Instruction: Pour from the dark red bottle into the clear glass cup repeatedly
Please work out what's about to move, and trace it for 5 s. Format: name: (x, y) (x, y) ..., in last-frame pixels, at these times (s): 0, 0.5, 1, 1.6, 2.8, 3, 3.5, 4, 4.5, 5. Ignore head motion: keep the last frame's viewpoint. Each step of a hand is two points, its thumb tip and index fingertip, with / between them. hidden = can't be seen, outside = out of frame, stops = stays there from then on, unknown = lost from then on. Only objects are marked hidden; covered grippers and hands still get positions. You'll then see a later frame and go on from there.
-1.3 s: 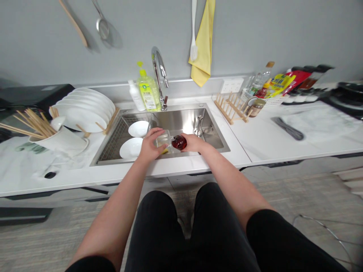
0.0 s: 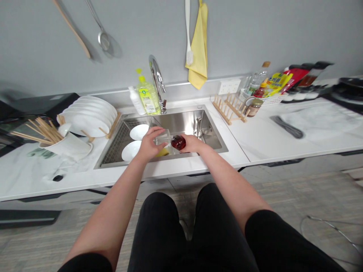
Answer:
clear square bottle: (163, 138) (163, 137) (164, 135) (164, 134) (165, 133) (165, 132) (166, 131) (168, 130) (169, 129) (169, 128)
left hand: (168, 142)/(166, 131) (168, 141)/(167, 129) (168, 140)/(168, 128) (169, 139)/(169, 127) (170, 138)/(171, 126) (170, 138)/(171, 126) (170, 137)/(173, 126) (170, 136)/(174, 125) stops

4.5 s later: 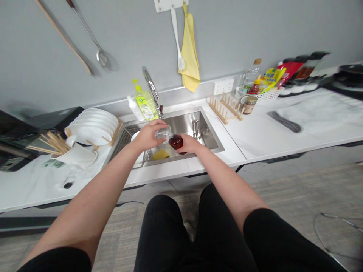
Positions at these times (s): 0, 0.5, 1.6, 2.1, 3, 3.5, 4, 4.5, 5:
clear square bottle: (163, 133) (164, 132) (166, 131) (167, 130) (169, 129) (171, 127) (173, 126) stops
left hand: (166, 139)/(169, 128) (166, 139)/(170, 128) (168, 138)/(173, 127) (168, 137)/(173, 127) (169, 135)/(177, 125) (170, 133)/(178, 124) (171, 131)/(179, 123) stops

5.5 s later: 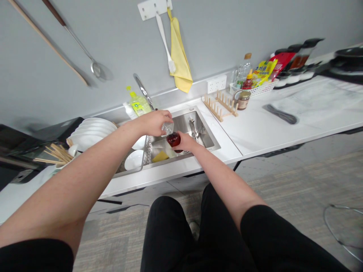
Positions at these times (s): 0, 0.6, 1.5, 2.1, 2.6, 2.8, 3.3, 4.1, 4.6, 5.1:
dark red bottle: (174, 140) (174, 140) (174, 140) (173, 140) (173, 140) (174, 141) (173, 140) (176, 137) (188, 157) (190, 158)
clear square bottle: (167, 128) (167, 128) (167, 128) (160, 130) (156, 133) (156, 133) (155, 134) (146, 148) (147, 150) (148, 151)
left hand: (165, 133)/(174, 126) (165, 133)/(175, 126) (165, 133)/(174, 126) (164, 135)/(167, 124) (162, 137)/(159, 126) (162, 138)/(160, 127) (160, 139)/(157, 128) (143, 149)/(141, 144) (142, 151)/(143, 147) (143, 151)/(144, 147)
right hand: (172, 149)/(174, 137) (173, 150)/(173, 137) (173, 150)/(173, 138) (172, 150)/(173, 137) (172, 151)/(172, 138) (172, 151)/(172, 138) (172, 151)/(172, 138) (171, 147)/(173, 132) (183, 168)/(184, 148) (185, 171)/(186, 150)

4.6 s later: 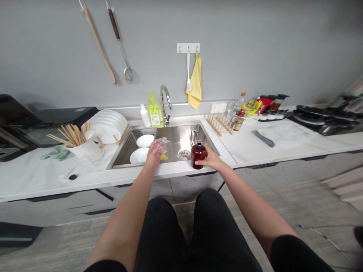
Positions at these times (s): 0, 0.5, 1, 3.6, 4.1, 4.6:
clear square bottle: (163, 145) (163, 146) (159, 149) (159, 153) (158, 157) (159, 158)
white pump dispenser top: (65, 176) (65, 176) (65, 176) (60, 178) (114, 165) (143, 152)
left hand: (160, 145)/(159, 143) (160, 145)/(159, 143) (156, 148)/(157, 146) (64, 172)/(50, 177) (115, 168)/(113, 162) (142, 154)/(142, 151)
right hand: (195, 163)/(195, 148) (195, 166)/(195, 151) (190, 166)/(190, 161) (156, 160)/(163, 150) (157, 166)/(160, 153) (158, 167)/(159, 153)

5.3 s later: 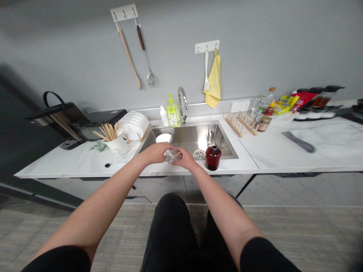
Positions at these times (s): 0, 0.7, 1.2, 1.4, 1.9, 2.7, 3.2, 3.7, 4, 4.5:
left hand: (166, 156)/(175, 152) (167, 154)/(170, 152) (169, 152)/(170, 149) (167, 155)/(172, 149) (169, 154)/(171, 149) (170, 155)/(175, 148) (169, 155)/(174, 155) (167, 157)/(171, 158) (166, 155)/(173, 146) (171, 160)/(164, 151)

